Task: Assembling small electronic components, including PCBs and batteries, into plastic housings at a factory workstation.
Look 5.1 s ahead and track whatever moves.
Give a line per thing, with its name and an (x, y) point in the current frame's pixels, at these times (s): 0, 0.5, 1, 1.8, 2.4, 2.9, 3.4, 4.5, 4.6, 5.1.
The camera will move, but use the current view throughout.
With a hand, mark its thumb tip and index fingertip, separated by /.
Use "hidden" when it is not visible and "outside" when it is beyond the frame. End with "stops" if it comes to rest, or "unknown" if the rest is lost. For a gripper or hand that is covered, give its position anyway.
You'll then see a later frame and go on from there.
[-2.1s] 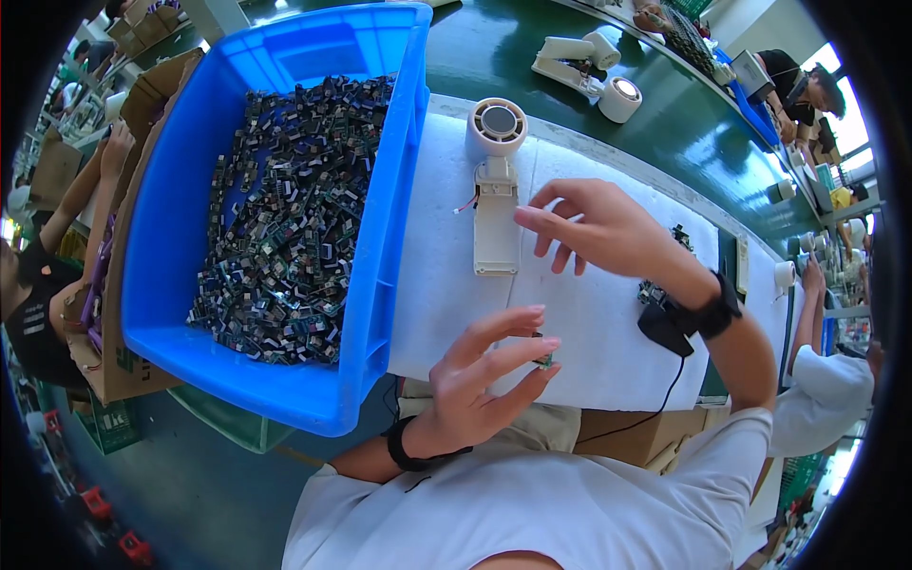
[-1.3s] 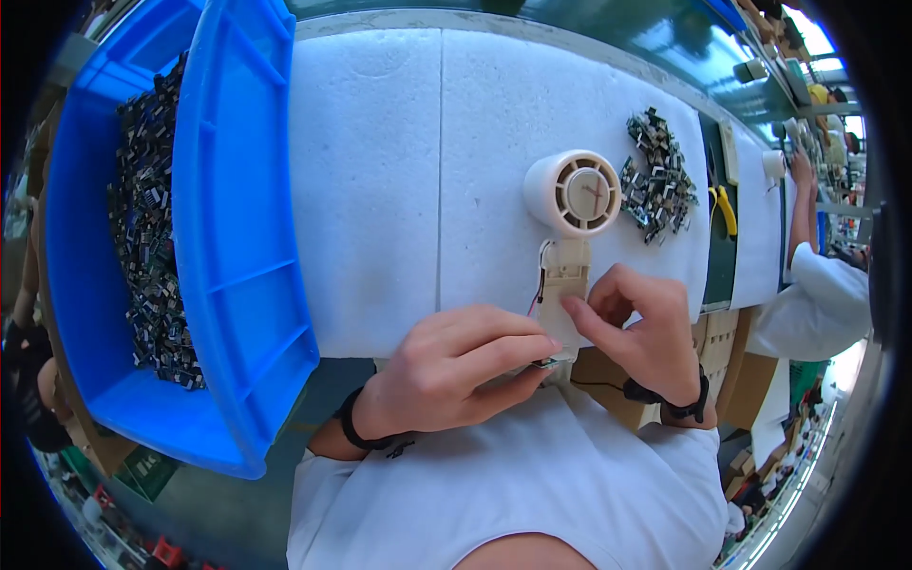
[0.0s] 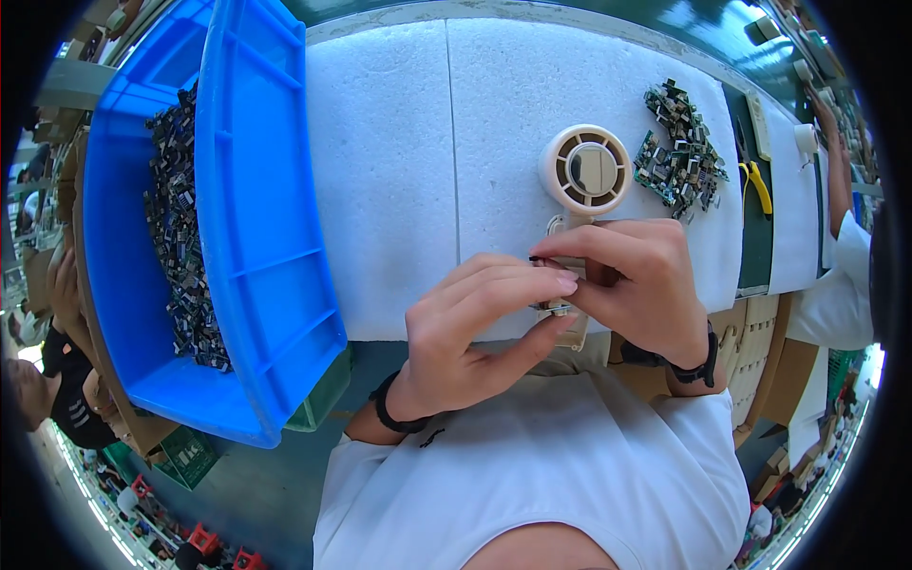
cream handheld fan housing: (580, 221) (586, 220) (599, 219) (607, 225) (603, 224) (601, 236) (615, 226) (599, 227) (601, 226) (628, 237)
small green circuit board: (553, 305) (515, 253) (529, 253) (548, 287) (538, 277) (539, 272) (548, 269) (529, 271) (532, 271) (532, 287)
left hand: (547, 302)/(550, 272) (513, 266)/(509, 214) (519, 269)/(523, 215) (520, 298)/(551, 264) (517, 290)/(539, 256) (514, 290)/(533, 257) (522, 284)/(542, 253) (505, 288)/(519, 262) (504, 288)/(518, 262) (498, 329)/(519, 327)
right hand: (558, 266)/(547, 248) (557, 264)/(546, 247) (564, 263)/(558, 250) (568, 292)/(577, 271) (571, 292)/(573, 269) (565, 299)/(567, 284) (577, 269)/(586, 259) (540, 283)/(545, 260) (544, 286)/(548, 260) (590, 215)/(548, 145)

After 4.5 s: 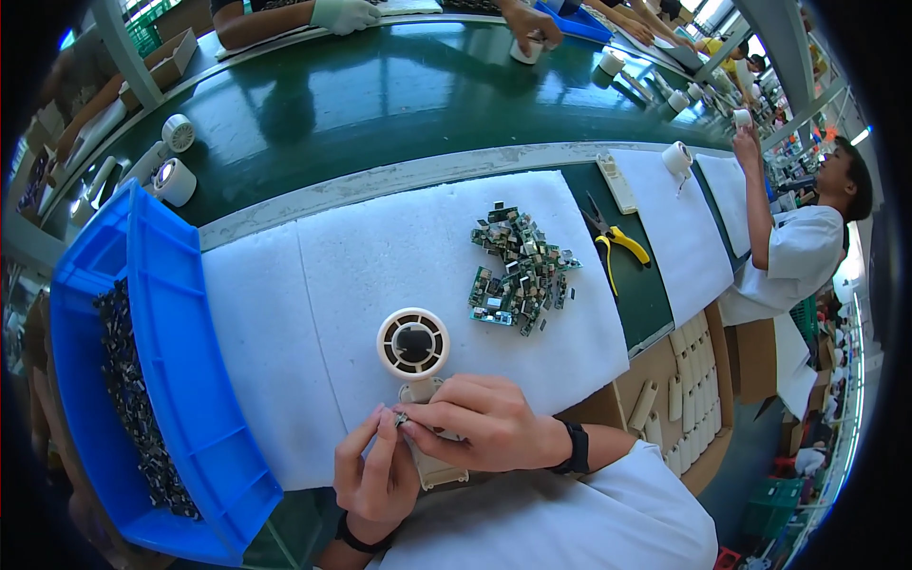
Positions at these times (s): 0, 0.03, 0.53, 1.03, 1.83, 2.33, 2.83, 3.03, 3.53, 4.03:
cream handheld fan housing: (422, 385) (421, 385) (376, 423) (418, 109) (368, 112) stops
small green circuit board: (400, 419) (402, 419) (390, 437) hidden hidden hidden hidden hidden hidden hidden
small green circuit board: hidden hidden hidden hidden hidden hidden hidden (462, 296) (425, 371) (393, 435)
left hand: (392, 433)/(389, 415) (390, 434)/(387, 415) (391, 467)/(402, 463) (398, 453)/(429, 450) (407, 455)/(429, 447) (399, 458)/(426, 451) (396, 454)/(422, 447) (398, 452)/(414, 443) (384, 433)/(370, 419) (388, 446)/(379, 428)
right hand: (412, 426)/(403, 411) (415, 427)/(405, 411) (424, 370)/(369, 332) (474, 118)/(471, 94) (506, 258)/(493, 227) (494, 285)/(491, 246) (481, 300)/(463, 272) (475, 312)/(454, 292) (429, 448)/(398, 444) (563, 127)/(560, 120)

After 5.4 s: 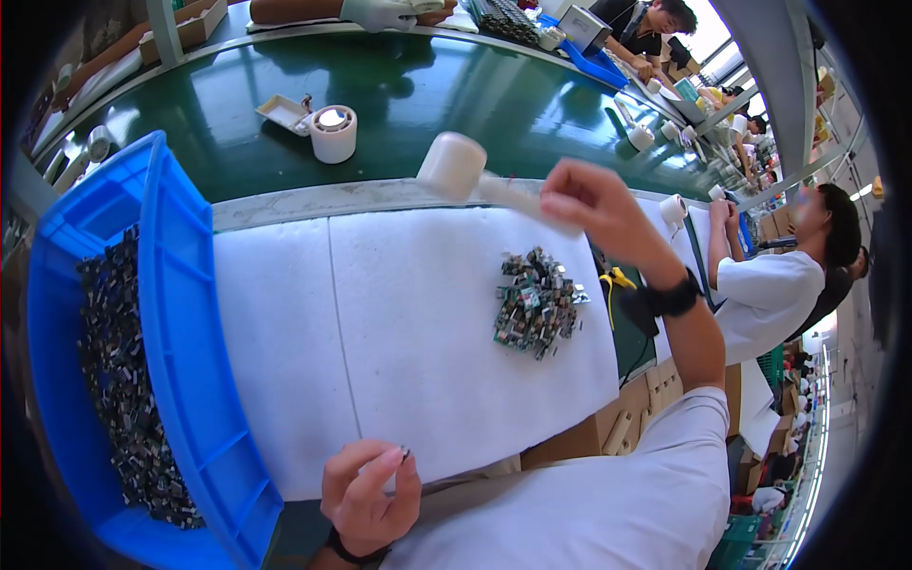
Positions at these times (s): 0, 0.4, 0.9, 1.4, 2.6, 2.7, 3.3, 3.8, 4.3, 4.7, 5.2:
cream handheld fan housing: (484, 182) (447, 365) (432, 375) (428, 377) (430, 395) (429, 395) (438, 392) (443, 396) (442, 400) (437, 396) (429, 394)
small green circuit board: (403, 455) (413, 448) hidden hidden (374, 418) (363, 422) (396, 428) (407, 436) (411, 443) (412, 440) (405, 428)
left hand: (403, 460)/(396, 448) (410, 454)/(397, 435) (445, 481)/(452, 474) (446, 478)/(458, 468) (373, 432)/(360, 401) (360, 432)/(347, 402) (384, 440)/(378, 415) (392, 447)/(395, 425) (398, 455)/(405, 430) (398, 455)/(406, 429) (395, 441)/(396, 416)
right hand: (546, 208)/(550, 206) (471, 439)/(476, 433) (448, 434)/(456, 425) (439, 413)/(428, 396) (428, 420)/(422, 413) (426, 428)/(417, 420) (427, 428)/(423, 422) (431, 435)/(430, 424) (432, 442)/(433, 427) (431, 439)/(428, 425) (431, 428)/(429, 405)

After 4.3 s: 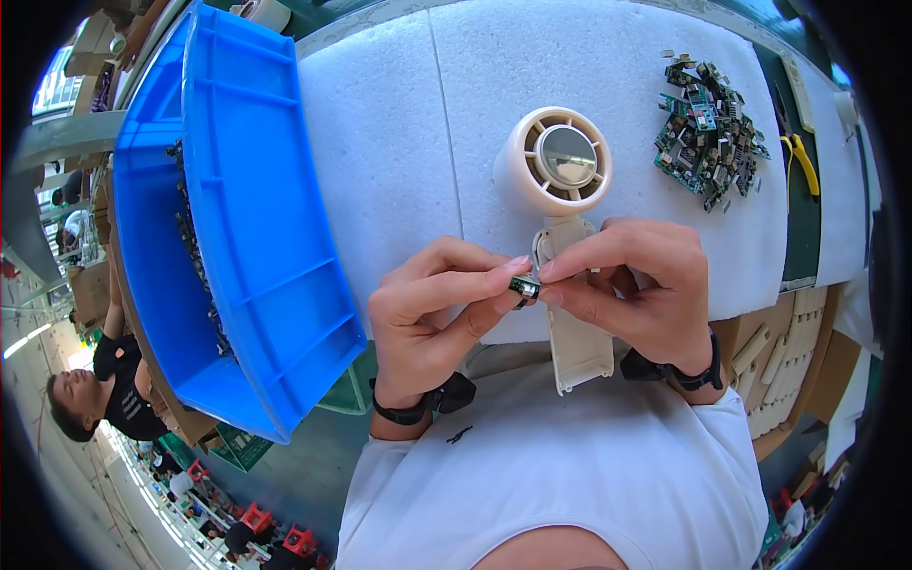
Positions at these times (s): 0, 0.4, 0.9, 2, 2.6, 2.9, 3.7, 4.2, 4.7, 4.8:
cream handheld fan housing: (566, 227) (561, 221) (551, 217) (550, 225) (545, 221) (550, 215) (517, 137) outside outside outside
small green circuit board: (524, 288) (527, 284) (521, 265) (524, 260) (511, 272) (514, 266) (479, 182) hidden hidden hidden
left hand: (508, 300)/(517, 267) (507, 301)/(520, 266) (508, 282)/(510, 246) (506, 272)/(509, 241) (496, 281)/(503, 266) (493, 278)/(499, 262) (485, 269)/(447, 233) (512, 283)/(506, 254) (526, 279)/(536, 256) (528, 280)/(538, 256)
right hand: (552, 292)/(554, 270) (552, 286)/(550, 266) (555, 272)/(556, 239) (550, 268)/(559, 252) (534, 286)/(535, 269) (527, 283)/(527, 259) (557, 308)/(545, 287) (535, 137)/(539, 98) (418, 53)/(446, 22) (411, 23)/outside

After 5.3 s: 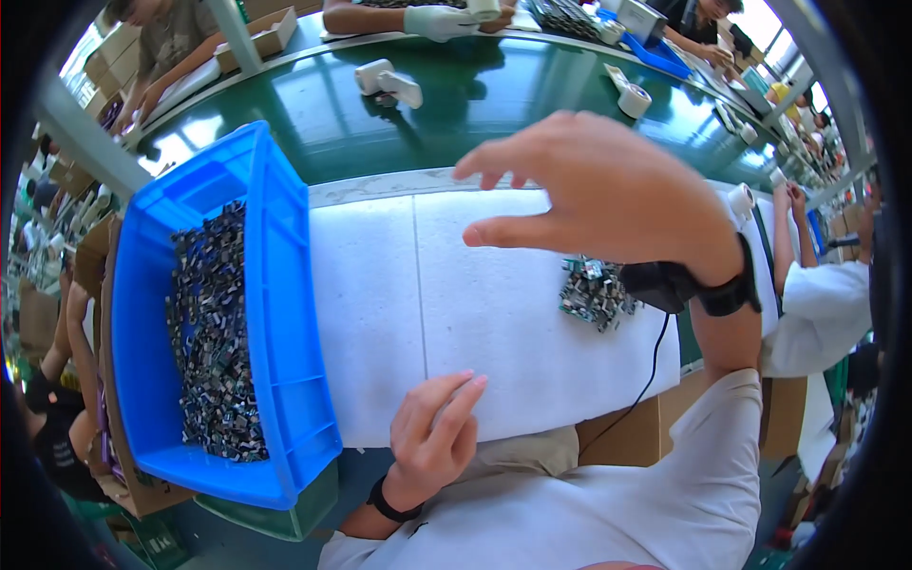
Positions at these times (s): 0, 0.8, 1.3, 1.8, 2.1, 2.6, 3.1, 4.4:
cream handheld fan housing: (628, 93) (628, 93) (628, 93) (628, 93) (601, 89) (547, 98) (518, 330) (518, 358)
small green circuit board: hidden hidden (567, 199) (557, 183) (585, 206) (552, 190) (426, 351) (460, 376)
left hand: (462, 403)/(480, 384) (586, 241)/(565, 213) (557, 204)/(550, 190) (532, 191)/(537, 172) (568, 215)/(573, 194) (557, 208)/(551, 175) (423, 372)/(416, 338) (456, 391)/(441, 372)
right hand: (488, 239)/(483, 178) (712, 161)/(650, 104) (773, 122)/(752, 89) (619, 70)/(599, 55) (582, 82)/(608, 65) (566, 116)/(566, 92) (558, 321)/(514, 310) (500, 386)/(495, 370)

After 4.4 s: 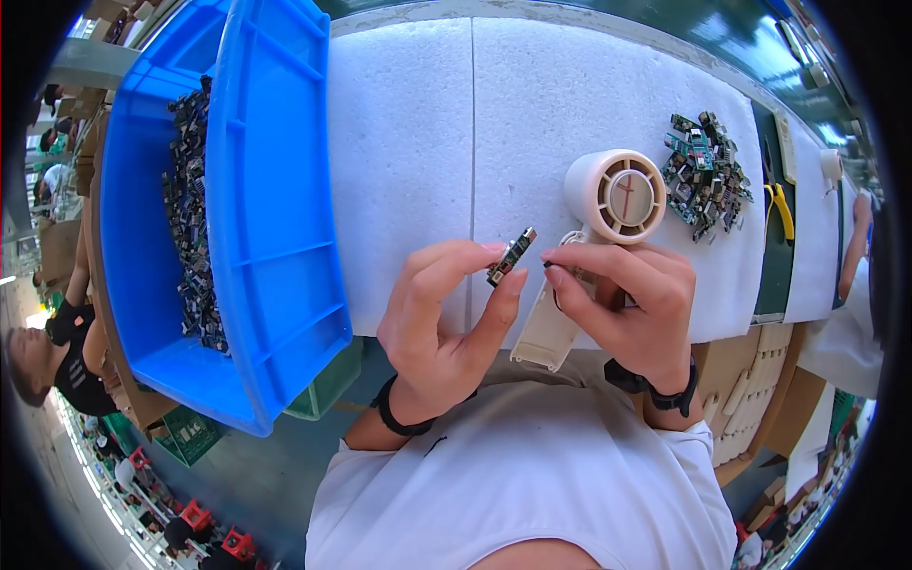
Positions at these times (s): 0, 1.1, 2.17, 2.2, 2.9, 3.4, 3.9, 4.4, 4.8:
cream handheld fan housing: (589, 242) (587, 246) (590, 249) (590, 249) (581, 267) (573, 247) stops
small green circuit board: (512, 255) hidden (529, 279) (529, 280) (532, 307) (530, 280) (531, 274) (535, 268) (543, 278)
left hand: (503, 274)/(487, 246) (505, 278)/(521, 252) (509, 285)/(524, 253) (509, 286)/(524, 254) (508, 311)/(538, 285) (507, 291)/(523, 258) (510, 292)/(526, 256) (513, 282)/(530, 246) (513, 292)/(529, 261)
right hand: (560, 276)/(558, 254) (561, 281)/(565, 269) (562, 283)/(568, 273) (562, 284)/(568, 274) (553, 318)/(561, 294) (562, 315)/(574, 295) (585, 323)/(589, 308) (573, 333)/(548, 300) (577, 287)/(589, 250)

